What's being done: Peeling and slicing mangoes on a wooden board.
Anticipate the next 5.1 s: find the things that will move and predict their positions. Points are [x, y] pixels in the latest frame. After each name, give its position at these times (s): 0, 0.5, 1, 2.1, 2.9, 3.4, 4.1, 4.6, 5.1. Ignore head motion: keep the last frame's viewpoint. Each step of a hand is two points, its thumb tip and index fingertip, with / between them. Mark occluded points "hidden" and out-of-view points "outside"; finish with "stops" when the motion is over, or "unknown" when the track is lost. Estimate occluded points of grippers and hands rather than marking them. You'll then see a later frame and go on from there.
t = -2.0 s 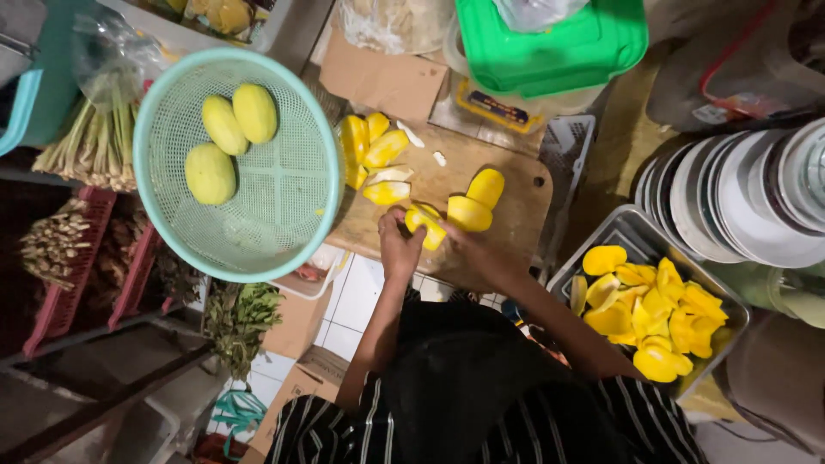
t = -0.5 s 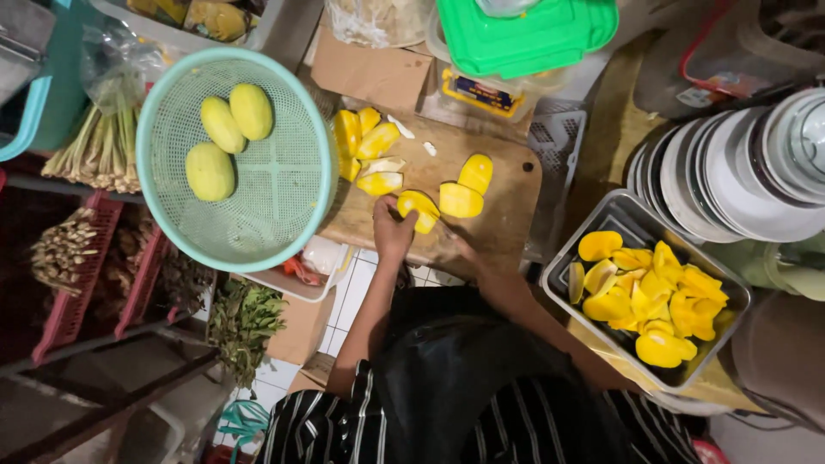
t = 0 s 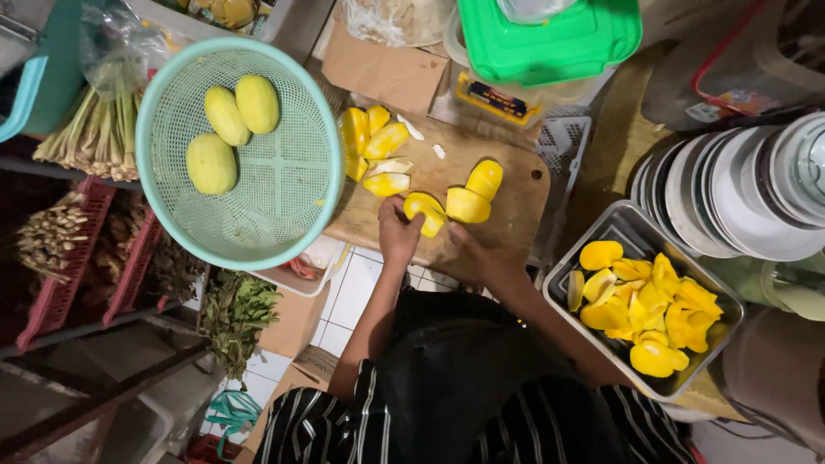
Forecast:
kitchen knife with red handle: [454, 232] [450, 223] [459, 226] [498, 208] [456, 235] [449, 240] [444, 227] [471, 257] [464, 252]
peeled mango with pit: [424, 213] [424, 205] [424, 194] [435, 178] [433, 220] [436, 225] [438, 226] [443, 232] [443, 237]
left hand: [423, 217]/[404, 205] [424, 214]/[404, 202] [424, 205]/[408, 192] [436, 197]/[431, 156] [440, 239]/[415, 202] [435, 231]/[421, 218] [425, 225]/[416, 223] [439, 228]/[421, 219] [443, 235]/[424, 224]
right hand: [470, 280]/[456, 231] [461, 267]/[455, 219] [470, 249]/[462, 217] [499, 236]/[512, 205] [478, 280]/[466, 246] [482, 279]/[454, 250] [474, 270]/[448, 240] [502, 294]/[475, 265] [504, 297]/[474, 260]

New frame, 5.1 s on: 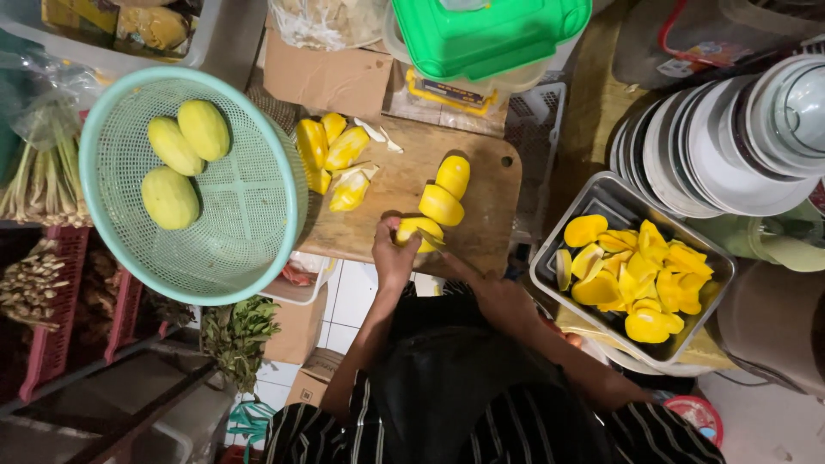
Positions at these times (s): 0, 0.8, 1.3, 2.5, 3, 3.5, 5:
kitchen knife with red handle: [441, 249] [442, 243] [449, 243] [458, 241] [448, 233] [423, 232] [416, 214]
peeled mango with pit: [420, 233] [418, 231] [418, 230] [415, 223] [413, 218] [401, 213] [396, 212]
left hand: [420, 232]/[399, 223] [419, 228]/[398, 219] [417, 228]/[395, 220] [433, 240]/[395, 204] [428, 230]/[397, 198] [405, 226]/[390, 207] [403, 217]/[389, 202]
right hand: [487, 289]/[452, 257] [489, 278]/[452, 252] [491, 283]/[455, 250] [487, 269]/[469, 238] [477, 278]/[467, 237] [473, 267]/[432, 242] [462, 222]/[435, 215]

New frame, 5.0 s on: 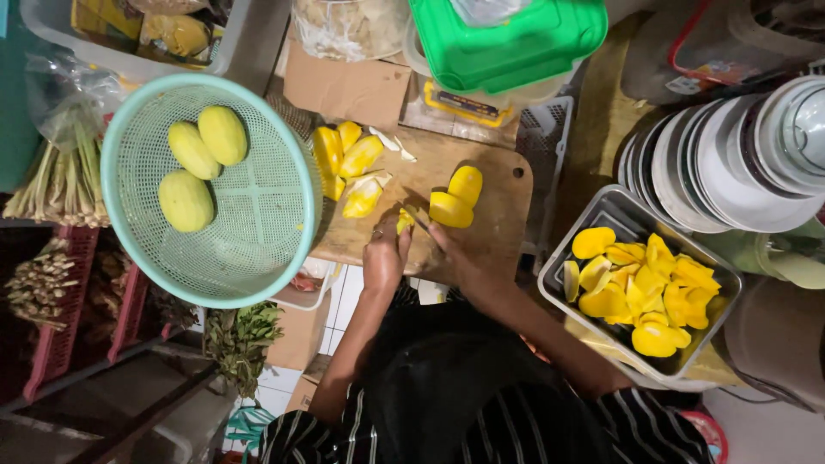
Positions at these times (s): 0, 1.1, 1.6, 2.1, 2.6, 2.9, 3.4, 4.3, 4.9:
kitchen knife with red handle: [424, 224] [433, 221] [425, 223] [430, 236] [432, 232] [437, 243] [430, 242] [428, 233] [439, 236]
left hand: [412, 227]/[398, 212] [406, 228]/[397, 210] [397, 224]/[389, 208] [408, 238]/[398, 224] [403, 233]/[403, 216] [407, 240]/[387, 210] [410, 240]/[387, 213] [412, 236]/[382, 205] [403, 233]/[402, 206]
right hand: [470, 234]/[443, 226] [450, 262]/[439, 230] [444, 252]/[427, 219] [444, 261]/[437, 246] [450, 268]/[436, 227] [448, 267]/[435, 240] [454, 278]/[430, 239] [432, 277]/[430, 226] [457, 272]/[441, 237]

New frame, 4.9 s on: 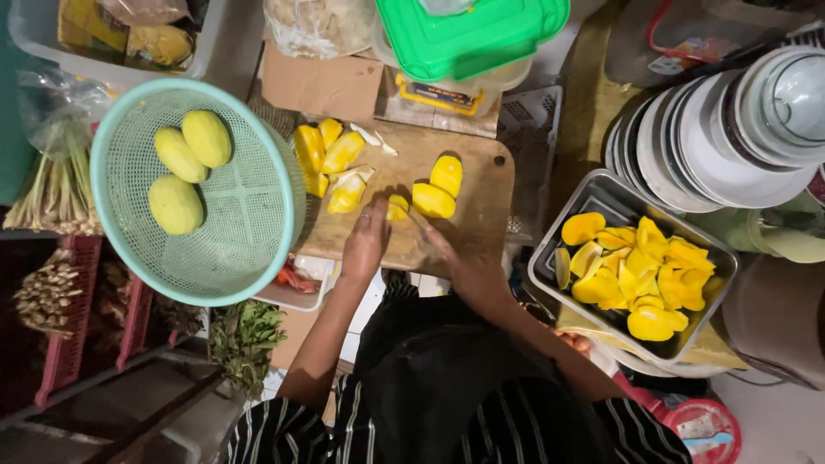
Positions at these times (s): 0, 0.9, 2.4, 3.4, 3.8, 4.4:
kitchen knife with red handle: [418, 222] [406, 210] [409, 240] [454, 198] [506, 185] [438, 220]
peeled mango with pit: [397, 209] [400, 210] [385, 225] [382, 207] [383, 214] [389, 218]
left hand: [387, 223]/[383, 196] [392, 222]/[392, 205] [386, 238]/[385, 226] [391, 211]/[375, 211] [396, 209]/[387, 202] [406, 230]/[387, 209]
right hand: [437, 256]/[419, 222] [425, 238]/[408, 208] [438, 269]/[427, 234] [464, 234]/[481, 208] [510, 189]/[499, 200] [453, 249]/[461, 237]

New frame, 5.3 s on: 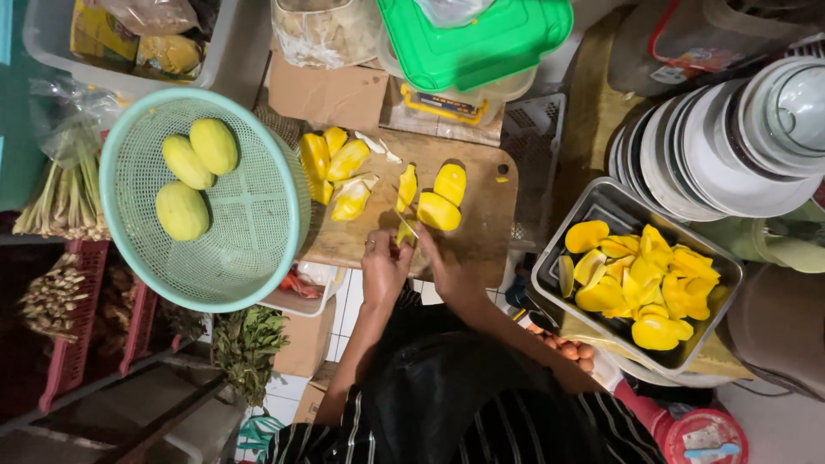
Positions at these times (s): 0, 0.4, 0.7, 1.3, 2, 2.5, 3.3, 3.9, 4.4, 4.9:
kitchen knife with red handle: [411, 228] [422, 249] [426, 245] [418, 237] [417, 235] [421, 242] [430, 222] [434, 257] [432, 262] [413, 239]
left hand: [407, 245]/[398, 235] [409, 242]/[400, 235] [410, 241]/[401, 238] [412, 240]/[404, 236] [409, 240]/[402, 235] [409, 241]/[401, 237] [384, 245]/[377, 242] [396, 243]/[397, 231] stops
right hand: [435, 260]/[416, 229] [464, 296]/[435, 267] [460, 292]/[430, 260] [444, 264]/[416, 238] [437, 257]/[421, 230] [442, 263]/[437, 237] [436, 256]/[444, 231] [479, 293]/[475, 283] [464, 292]/[465, 287] [447, 262]/[451, 267]

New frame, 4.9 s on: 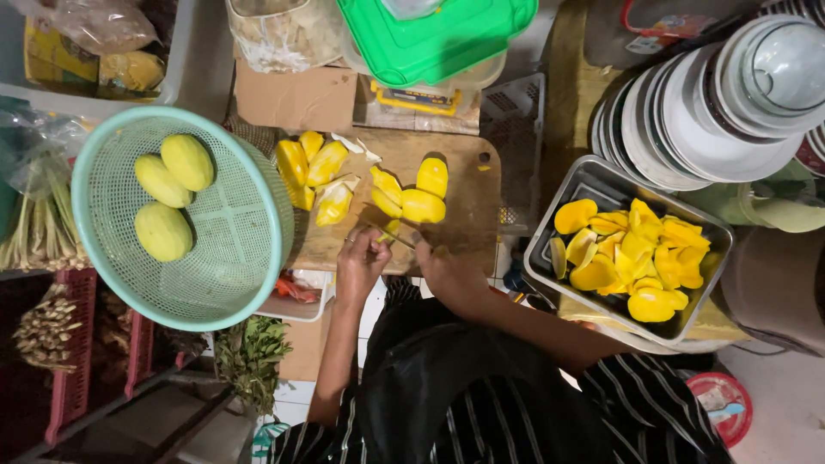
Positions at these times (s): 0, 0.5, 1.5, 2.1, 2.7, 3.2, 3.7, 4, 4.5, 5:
kitchen knife with red handle: [396, 237] [390, 232] [399, 228] [404, 234] [379, 218] [403, 233] [411, 246] [402, 242] [405, 233] [433, 214]
peeled mango with pit: [389, 232] [387, 231] [384, 230] [386, 231] [388, 229] [387, 235] [390, 237] [388, 238] [389, 241] [378, 248]
left hand: [381, 245]/[380, 237] [381, 243]/[380, 234] [377, 237]/[379, 229] [381, 240]/[385, 232] [379, 243]/[381, 236] [378, 246]/[379, 237] [383, 249]/[384, 241] [378, 249]/[383, 241] [381, 252]/[384, 247] [359, 259]/[356, 257]
right hand: [432, 258]/[437, 261] [429, 255]/[436, 260] [419, 255]/[427, 249] [436, 259]/[442, 266] [416, 245]/[418, 243] [418, 259]/[425, 253] [443, 269]/[445, 277] [438, 264]/[441, 269] [434, 261]/[432, 251] [452, 237]/[453, 234]

